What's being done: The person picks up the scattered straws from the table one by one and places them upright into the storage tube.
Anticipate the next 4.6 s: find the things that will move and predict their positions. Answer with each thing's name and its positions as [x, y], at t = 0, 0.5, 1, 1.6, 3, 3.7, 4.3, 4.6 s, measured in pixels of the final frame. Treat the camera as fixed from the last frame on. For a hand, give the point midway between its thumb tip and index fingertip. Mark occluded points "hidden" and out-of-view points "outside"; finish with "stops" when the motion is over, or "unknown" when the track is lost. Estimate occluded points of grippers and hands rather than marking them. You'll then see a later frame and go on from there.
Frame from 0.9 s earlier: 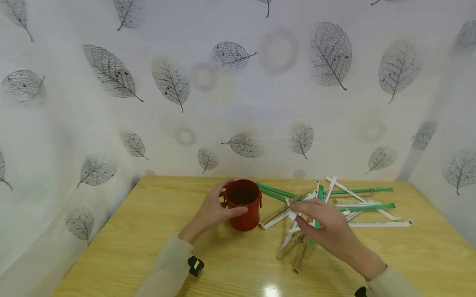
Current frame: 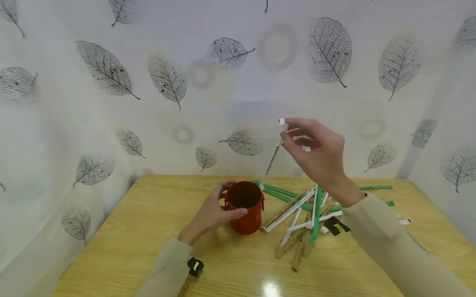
red metal bucket: [245, 208] [244, 208] [243, 207] [244, 207] [234, 209] [234, 209] [239, 207] [239, 207]
white wrapped straw: [274, 155] [260, 177] [257, 190] [234, 187] stops
green wrapped straw: [318, 213] [318, 213] [318, 213] [318, 213] [322, 215] [324, 215] [326, 172] [311, 165]
left hand: [241, 196] [241, 196] [240, 195] [240, 194] [231, 196] [232, 196] [236, 195] [237, 195]
right hand: [284, 133] [263, 153] [257, 169] [286, 165] [320, 194] [322, 188] [334, 145] [319, 139]

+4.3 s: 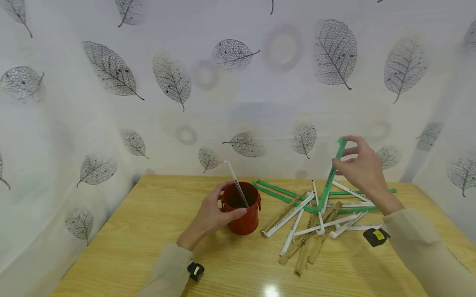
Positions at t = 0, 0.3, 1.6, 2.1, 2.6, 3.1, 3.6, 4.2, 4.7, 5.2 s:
green wrapped straw: [332, 174] [318, 167] [261, 174] [257, 182] [255, 184] [240, 183] stops
white wrapped straw: [318, 206] [318, 206] [318, 206] [318, 206] [318, 206] [318, 206] [318, 206] [317, 202] [319, 190] [315, 188]
right hand: [339, 147] [324, 141] [259, 153] [253, 165] [255, 168] [302, 174] [321, 220] [316, 214] [319, 189] [321, 176]

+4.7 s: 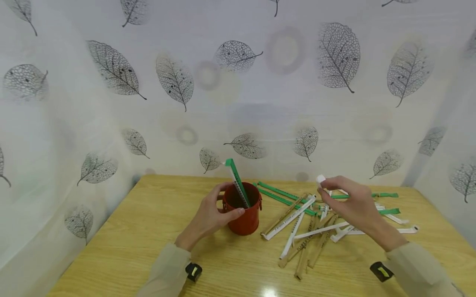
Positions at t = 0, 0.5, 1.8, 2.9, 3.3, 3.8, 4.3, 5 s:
white wrapped straw: [323, 192] [319, 191] [272, 161] [254, 186] [253, 186] [242, 179] stops
right hand: [321, 191] [323, 179] [280, 138] [252, 170] [253, 169] [290, 174] [307, 221] [294, 243]

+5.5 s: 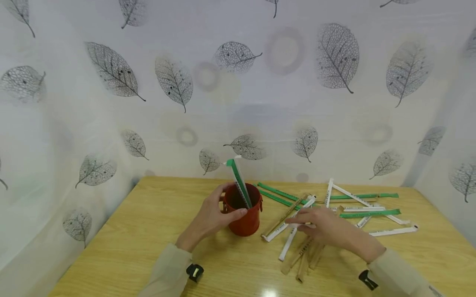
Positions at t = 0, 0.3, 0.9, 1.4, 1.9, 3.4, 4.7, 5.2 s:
white wrapped straw: [321, 226] [325, 212] [299, 179] [265, 161] [255, 179] [249, 183] stops
brown wrapped straw: [303, 247] [303, 247] [303, 247] [303, 247] [303, 247] [303, 247] [308, 238] [316, 212]
right hand: [292, 226] [301, 193] [299, 153] [272, 135] [256, 153] [286, 234] [287, 238] [301, 202]

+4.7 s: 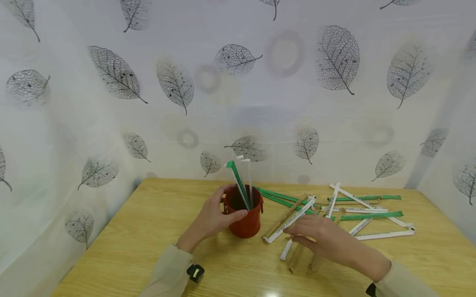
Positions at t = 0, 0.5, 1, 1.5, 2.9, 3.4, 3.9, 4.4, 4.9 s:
brown wrapped straw: [307, 240] [314, 213] [312, 201] [293, 173] [255, 187] [254, 185] stops
brown wrapped straw: [316, 262] [316, 262] [316, 262] [316, 262] [316, 262] [316, 262] [316, 262] [316, 262] [324, 246]
right hand: [287, 240] [301, 203] [313, 177] [302, 146] [256, 166] [257, 167] [294, 199] [316, 251] [310, 267]

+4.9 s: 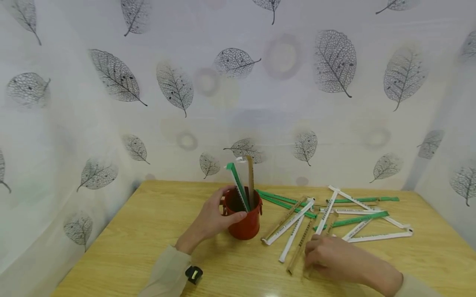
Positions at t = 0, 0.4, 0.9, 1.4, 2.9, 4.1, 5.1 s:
brown wrapped straw: [321, 245] [315, 228] [310, 201] [298, 181] [256, 178] [245, 186] [245, 186]
right hand: [309, 268] [299, 236] [303, 193] [298, 165] [255, 156] [275, 206] [290, 261]

